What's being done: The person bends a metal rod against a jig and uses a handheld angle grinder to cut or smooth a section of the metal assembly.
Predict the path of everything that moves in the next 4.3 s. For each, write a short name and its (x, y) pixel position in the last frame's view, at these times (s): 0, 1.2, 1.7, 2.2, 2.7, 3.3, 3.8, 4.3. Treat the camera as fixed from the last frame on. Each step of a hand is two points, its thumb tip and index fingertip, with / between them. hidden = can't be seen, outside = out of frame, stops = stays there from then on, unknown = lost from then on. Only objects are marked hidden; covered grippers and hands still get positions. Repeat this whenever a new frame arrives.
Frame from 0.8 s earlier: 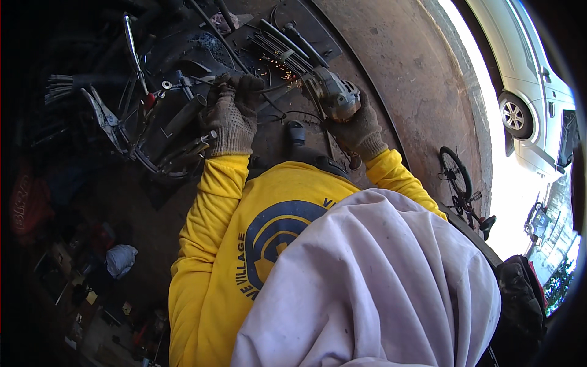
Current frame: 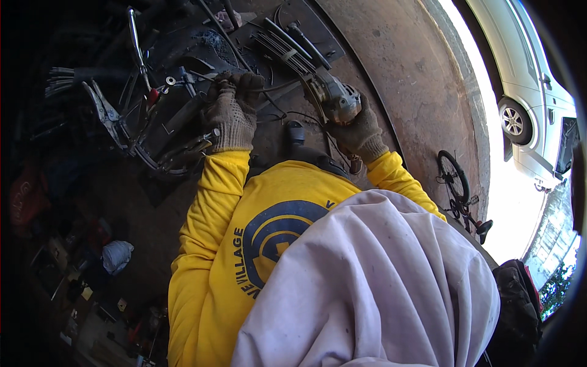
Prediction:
orange angle grinder: hidden (340, 103) (339, 103) (360, 104) (380, 96) (320, 134) (256, 141) (269, 147)
thin curved metal rod: (244, 88) (242, 88) (242, 87) (252, 90) (284, 108) (267, 172) (260, 204) hidden
left hand: (228, 81)/(228, 75) (225, 82)/(226, 76) (226, 81)/(226, 75) (228, 84)/(235, 72) (315, 103)/(313, 92) (300, 182)/(301, 178) (266, 197)/(258, 189) (245, 185)/(236, 181)

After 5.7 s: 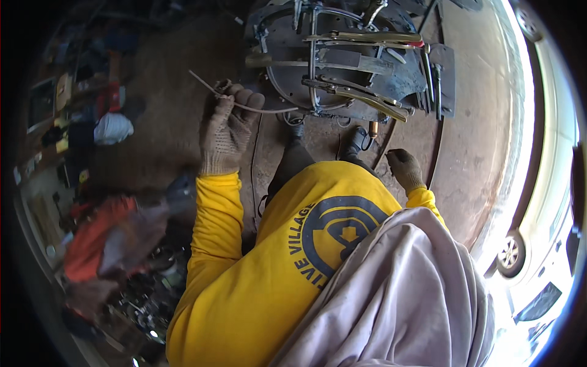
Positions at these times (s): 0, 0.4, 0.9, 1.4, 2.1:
thin curved metal rod: (238, 105) (275, 87) (269, 81) (272, 79) (284, 75)
left hand: (224, 100)/(227, 84) (273, 83)/(277, 72) (265, 78)/(282, 75) (270, 78)/(278, 65) (283, 79)/(290, 77)
right hand: (388, 154)/(388, 155) (314, 137)/(307, 140) (286, 119)/(285, 109) (281, 127)/(291, 108) (317, 114)/(303, 109)

